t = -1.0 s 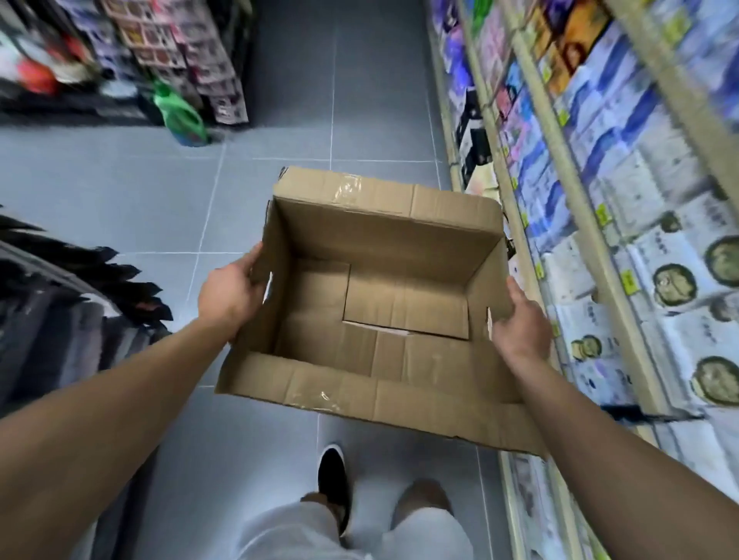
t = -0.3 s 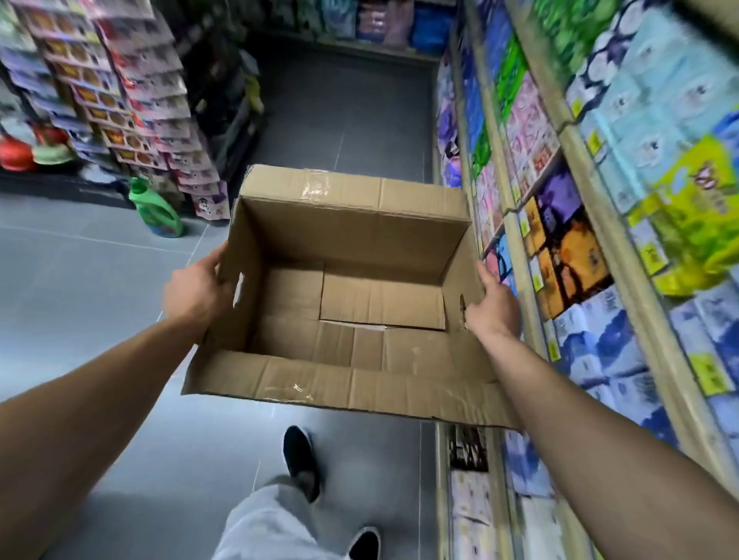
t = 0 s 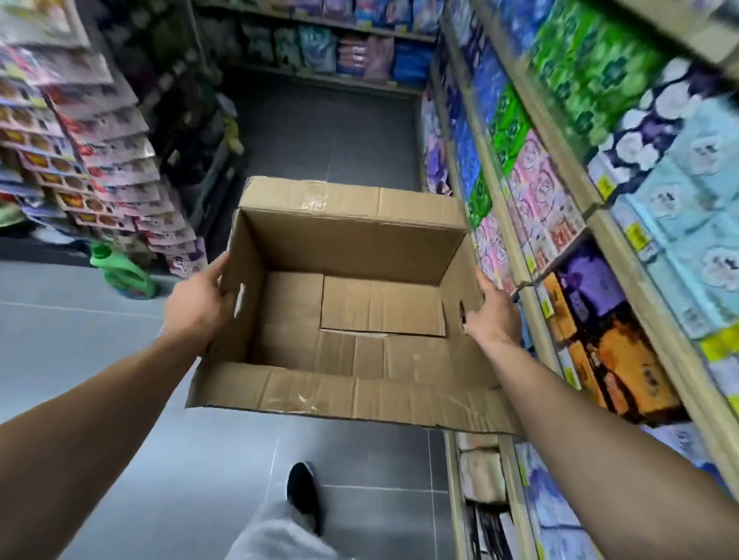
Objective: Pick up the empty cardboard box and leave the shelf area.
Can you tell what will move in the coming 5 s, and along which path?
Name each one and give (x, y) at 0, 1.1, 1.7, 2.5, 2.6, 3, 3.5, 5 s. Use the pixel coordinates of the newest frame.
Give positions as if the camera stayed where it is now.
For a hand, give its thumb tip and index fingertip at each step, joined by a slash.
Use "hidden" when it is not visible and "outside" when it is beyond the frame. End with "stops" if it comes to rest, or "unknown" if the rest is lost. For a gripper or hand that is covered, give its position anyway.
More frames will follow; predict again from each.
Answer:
empty open cardboard box: (356, 303) (376, 107) (379, 54) (376, 11) (376, 7) (384, 5) outside (388, 86)
left hand: (235, 286)/(232, 249) (316, 89)/(307, 72) (333, 38)/(328, 27) outside outside outside outside (365, 81)/(365, 77)
right hand: (475, 311)/(479, 266) (437, 114)/(435, 91) (425, 59)/(430, 48) (412, 13)/(414, 5) (412, 10)/(413, 3) (416, 10)/(419, 2) (417, 4)/outside (411, 92)/(412, 88)

